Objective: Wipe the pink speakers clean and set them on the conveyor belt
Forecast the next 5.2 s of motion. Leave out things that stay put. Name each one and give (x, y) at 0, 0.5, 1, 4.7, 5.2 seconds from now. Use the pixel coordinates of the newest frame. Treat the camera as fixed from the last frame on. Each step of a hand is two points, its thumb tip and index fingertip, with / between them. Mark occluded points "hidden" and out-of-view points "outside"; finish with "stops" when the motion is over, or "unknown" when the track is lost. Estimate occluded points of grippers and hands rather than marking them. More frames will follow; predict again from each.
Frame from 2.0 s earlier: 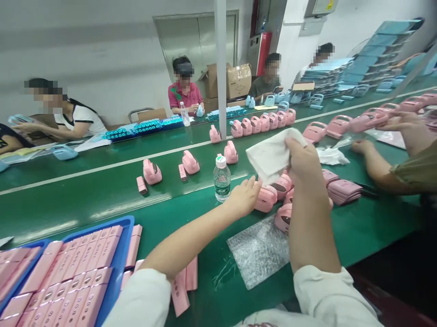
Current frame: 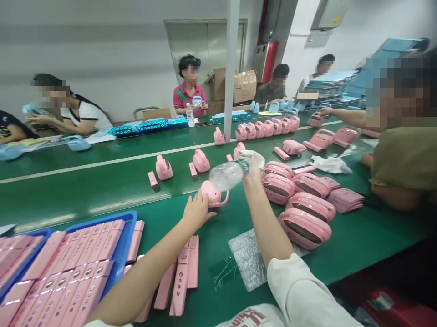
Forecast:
white cloth: hidden hidden (271, 153) (221, 208) (242, 205)
clear plastic bottle with green label: hidden hidden (238, 176) (229, 172) (229, 172)
pink speaker with handle: (213, 193) (212, 189) (176, 187) hidden hidden
left hand: (215, 213)/(211, 197) (207, 202)/(206, 184) (157, 189)/(179, 182) unknown

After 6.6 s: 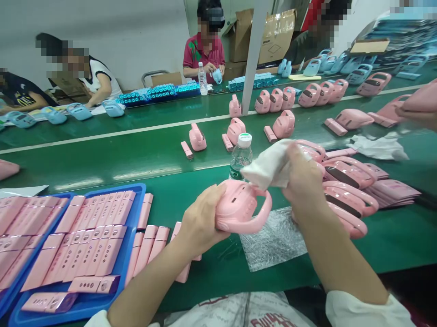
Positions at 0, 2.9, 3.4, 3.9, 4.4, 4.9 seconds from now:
white cloth: (269, 165) (210, 199) (233, 173) (215, 204) stops
pink speaker with handle: (240, 207) hidden (202, 190) (168, 158) (162, 145) (168, 148)
right hand: (290, 140)/(274, 154) (206, 218)/(193, 206) (228, 184)/(218, 168) (222, 186)/(217, 189) stops

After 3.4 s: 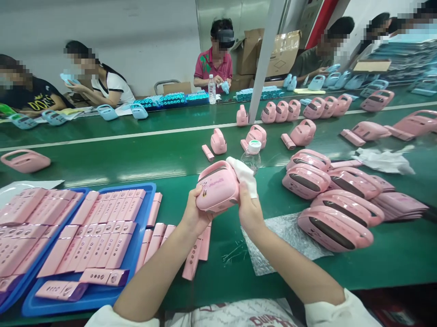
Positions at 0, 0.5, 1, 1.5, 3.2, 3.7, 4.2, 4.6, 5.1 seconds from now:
white cloth: (244, 175) (223, 206) (224, 208) (224, 208) (297, 135) (288, 140) (277, 147) (267, 153) (258, 152)
clear plastic bottle with green label: (251, 158) (251, 158) (251, 158) (251, 158) (269, 156) (265, 162) (261, 170) (256, 178) (251, 175)
pink speaker with handle: (218, 188) (181, 159) (175, 148) (184, 150) stops
pink stick microphone: (193, 258) (193, 258) (193, 258) (195, 250) (176, 157) stops
pink stick microphone: hidden (197, 226) (197, 226) hidden (199, 234) (199, 225) (199, 225) (211, 216) hidden
left hand: (203, 185)/(213, 183) (188, 164)/(176, 157) (179, 154)/(168, 150) (200, 233)/(202, 220) (195, 249)/(194, 237) (200, 238)/(195, 226) (200, 221)/(190, 192) (213, 225)/(206, 199) (208, 205)/(208, 209)
right hand: (241, 185)/(230, 171) (231, 189)/(225, 192) (229, 189)/(225, 193) (230, 190)/(227, 194) (297, 135)/(290, 128) unknown

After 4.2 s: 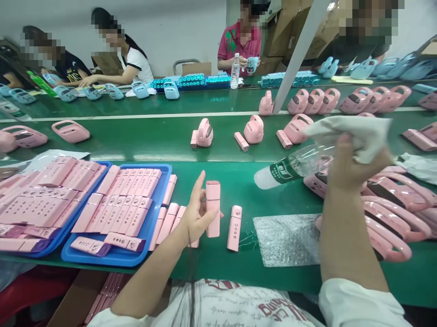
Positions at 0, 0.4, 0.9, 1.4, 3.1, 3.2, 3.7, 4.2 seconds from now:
white cloth: (311, 137) (299, 143) (288, 141) (291, 139) (212, 193) (243, 175) (246, 172) (217, 191)
clear plastic bottle with green label: (289, 162) (284, 169) (279, 167) (280, 164) (283, 160) stops
pink stick microphone: (213, 209) (227, 202) hidden hidden (206, 173) (205, 184) (211, 186) (210, 169)
left hand: (216, 205)/(208, 176) (230, 211)/(223, 184) (222, 192)/(221, 195) unknown

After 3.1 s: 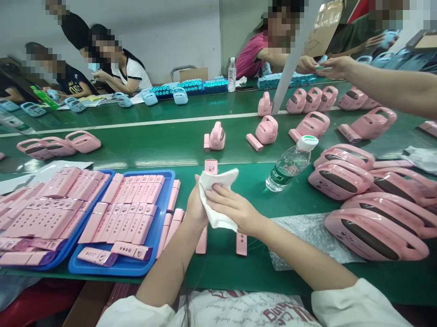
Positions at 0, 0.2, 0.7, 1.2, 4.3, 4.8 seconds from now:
white cloth: (218, 197) (248, 177) (251, 174) (223, 195) (194, 144) (232, 172)
pink speaker with handle: hidden hidden hidden hidden (193, 138) (204, 138)
pink stick microphone: (211, 177) (210, 189) (218, 190) (215, 173) (180, 147) (194, 147)
left hand: (207, 171)/(220, 181) (202, 172)/(218, 176) (212, 173)/(226, 187) (211, 168)/(224, 180) (190, 145)/(188, 143) (203, 184)/(204, 172)
right hand: (218, 217)/(207, 203) (253, 178)/(240, 174) (267, 168)/(256, 165) (230, 215)/(216, 196) (186, 131)/(190, 130) (225, 155)/(231, 162)

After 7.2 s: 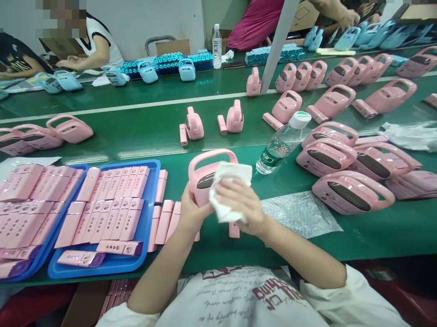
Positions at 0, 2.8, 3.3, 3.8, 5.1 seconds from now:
white cloth: (230, 190) (258, 186) (290, 165) (249, 189) (215, 173)
pink speaker with handle: (210, 178) (220, 184) (216, 183) (216, 186) hidden
left hand: (221, 197)/(208, 177) (231, 217)/(211, 180) (227, 210)/(205, 176) (231, 203)/(219, 179) unknown
right hand: (236, 216)/(214, 196) (249, 199)/(240, 181) (308, 170)/(289, 150) (239, 197)/(230, 196) (212, 194)/(195, 179)

